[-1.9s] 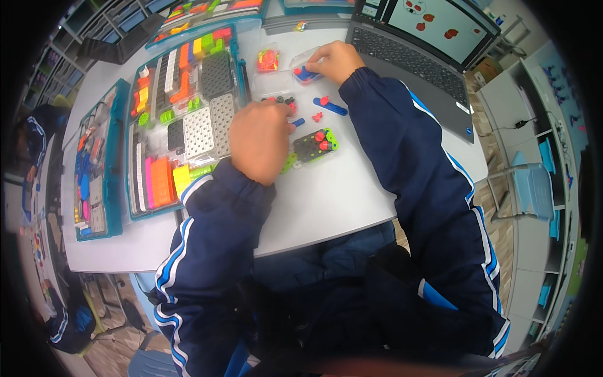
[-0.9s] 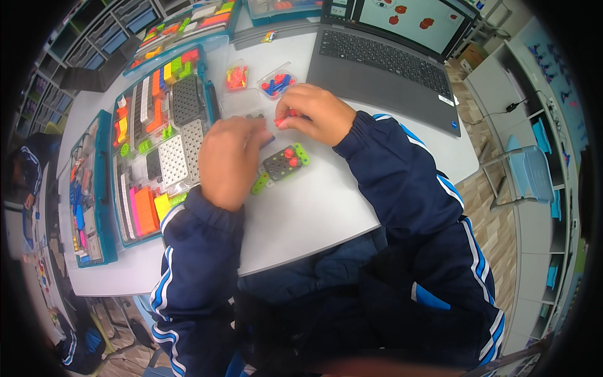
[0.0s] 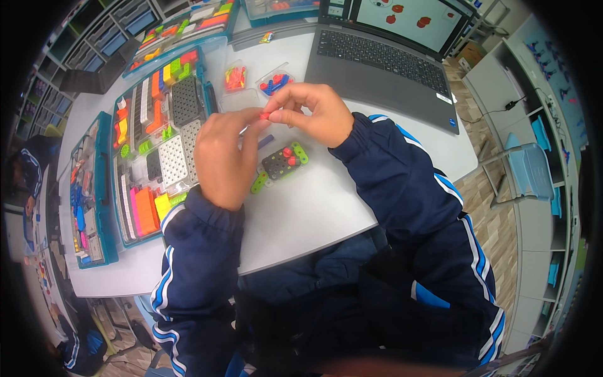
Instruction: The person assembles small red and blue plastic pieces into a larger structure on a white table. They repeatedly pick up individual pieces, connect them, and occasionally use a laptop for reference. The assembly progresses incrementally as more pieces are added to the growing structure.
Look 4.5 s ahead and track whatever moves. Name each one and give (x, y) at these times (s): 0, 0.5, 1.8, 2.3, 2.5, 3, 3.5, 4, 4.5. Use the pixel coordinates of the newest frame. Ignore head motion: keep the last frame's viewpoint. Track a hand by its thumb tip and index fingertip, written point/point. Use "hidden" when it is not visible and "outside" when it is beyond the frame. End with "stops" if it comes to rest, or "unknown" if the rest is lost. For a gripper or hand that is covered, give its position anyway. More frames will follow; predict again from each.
small red plastic connector: (265, 116) (266, 119) (244, 106) (252, 113) (255, 116) (262, 124) stops
small red plastic connector: hidden hidden hidden hidden hidden hidden hidden (276, 79) (274, 103)
left hand: (261, 123)/(259, 116) (265, 122)/(254, 120) (245, 114)/(240, 113) (260, 120)/(251, 125) (266, 124)/(255, 127) (270, 129)/(255, 106) (268, 131)/(256, 106) (270, 131)/(257, 104) (268, 130)/(247, 94)
right hand: (273, 117)/(270, 114) (274, 128)/(264, 116) (307, 67)/(304, 63) (276, 80)/(282, 75) (276, 80)/(282, 77) (276, 79)/(283, 77) (277, 79)/(275, 74) (281, 80)/(288, 76) (280, 111)/(273, 104)

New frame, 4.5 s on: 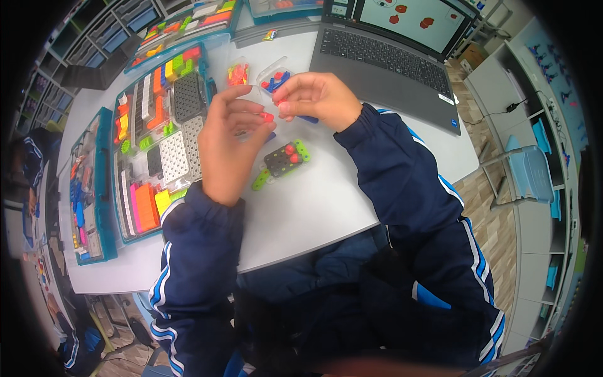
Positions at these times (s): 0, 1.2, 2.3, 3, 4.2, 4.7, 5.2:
small red plastic connector: (269, 118) (253, 103) (262, 105) (261, 109) (248, 101) hidden hidden
small red plastic connector: (277, 100) (285, 95) hidden (290, 90) (289, 92) stops
left hand: (271, 126)/(250, 90) (256, 109)/(246, 88) (262, 116)/(242, 87) (269, 119)/(254, 94) (244, 99)/(251, 99) (250, 108)/(254, 102) (259, 112)/(263, 110)
right hand: (283, 108)/(276, 101) (284, 105)/(278, 96) (289, 86)/(272, 85) (283, 96)/(279, 93) (285, 98)/(283, 87) (288, 95)/(279, 85) (288, 93)/(281, 86)

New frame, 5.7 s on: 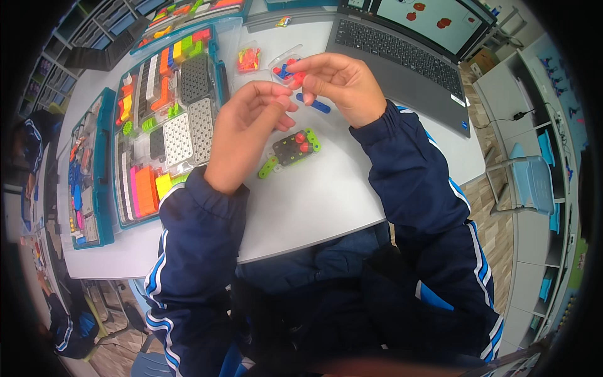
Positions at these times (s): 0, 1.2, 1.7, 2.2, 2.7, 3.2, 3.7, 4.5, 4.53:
small red plastic connector: hidden (286, 89) (288, 91) (284, 94) (277, 91) (277, 88) (276, 88) (270, 81) (269, 79)
small red plastic connector: (298, 78) (294, 88) (293, 89) (287, 89) (281, 84) (281, 83) (279, 84) (274, 81) (274, 82)
left hand: (282, 98)/(288, 93) (284, 96)/(288, 90) (279, 98)/(290, 96) (273, 96)/(285, 97) (268, 90)/(279, 90) (269, 89)/(280, 88) (272, 91)/(280, 89) (263, 89)/(272, 87) (262, 89)/(271, 86)
right hand: (303, 81)/(290, 69) (290, 99)/(293, 83) (288, 107)/(297, 90) (288, 107)/(290, 90) (281, 117)/(287, 90) (278, 107)/(278, 95) (278, 106)/(273, 96) (281, 96)/(276, 90) (283, 93)/(277, 89)

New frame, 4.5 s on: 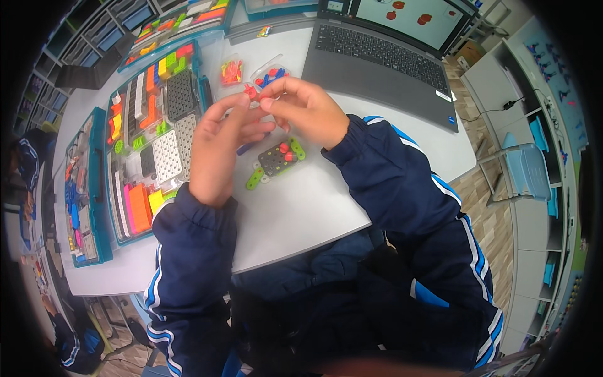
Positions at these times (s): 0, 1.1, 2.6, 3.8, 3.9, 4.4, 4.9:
small red plastic connector: (250, 92) (252, 106) (256, 103) hidden hidden (267, 111) (263, 108)
small red plastic connector: (255, 94) (273, 100) (259, 99) (275, 100) stops
left hand: (243, 103)/(253, 99) (240, 108)/(256, 111) (247, 104)/(261, 106) (257, 109)/(274, 112) (257, 109)/(273, 112) (261, 117)/(262, 102) (265, 118)/(264, 100)
right hand: (264, 105)/(259, 100) (279, 94)/(267, 93) (269, 109)/(262, 100) (277, 90)/(268, 96) stops

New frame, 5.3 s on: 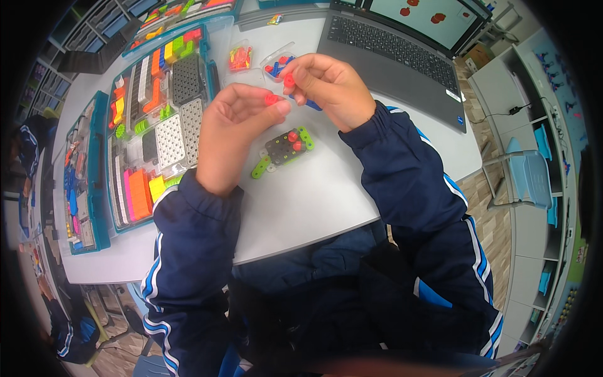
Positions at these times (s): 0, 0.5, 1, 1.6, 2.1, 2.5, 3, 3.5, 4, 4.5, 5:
small red plastic connector: (271, 99) (265, 93) (264, 82) (277, 100) (282, 103) (282, 103) (277, 105) (276, 107) (277, 109) (273, 97) (268, 86)
small red plastic connector: (289, 80) (284, 88) (290, 81) (286, 91) (289, 93) (289, 93) (286, 96) (284, 99) (282, 102) (282, 91) (277, 82)
left hand: (279, 107)/(268, 96) (270, 100)/(263, 86) (257, 84)/(268, 77) (279, 108)/(276, 98) (279, 114)/(273, 103) (278, 114)/(273, 105) (274, 112)/(272, 102) (275, 111)/(272, 103) (276, 112)/(273, 104) (267, 101)/(279, 102) (253, 84)/(275, 94)
right hand: (294, 71)/(282, 76) (290, 79)/(276, 84) (296, 70)/(282, 72) (290, 79)/(277, 83) (290, 82)/(276, 87) (289, 82)/(274, 86) (285, 85)/(276, 89) (282, 89)/(275, 93) (280, 92)/(276, 98) (285, 85)/(276, 86) (283, 88)/(272, 78)

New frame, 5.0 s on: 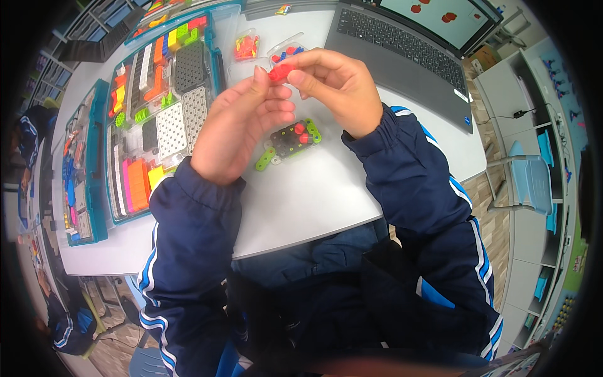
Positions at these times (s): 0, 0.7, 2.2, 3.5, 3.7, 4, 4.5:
small red plastic connector: (276, 75) (277, 80) (281, 84) (282, 79) (283, 78) (284, 80) (288, 88)
small red plastic connector: (285, 72) (287, 79) (288, 84) (291, 76) (291, 75) (291, 77) (295, 84)
left hand: (261, 73)/(282, 84) (268, 77)/(278, 88) (273, 81)/(279, 102) (274, 76)/(282, 93) (275, 78)/(283, 94) (277, 80)/(285, 94) (281, 87)/(288, 100)

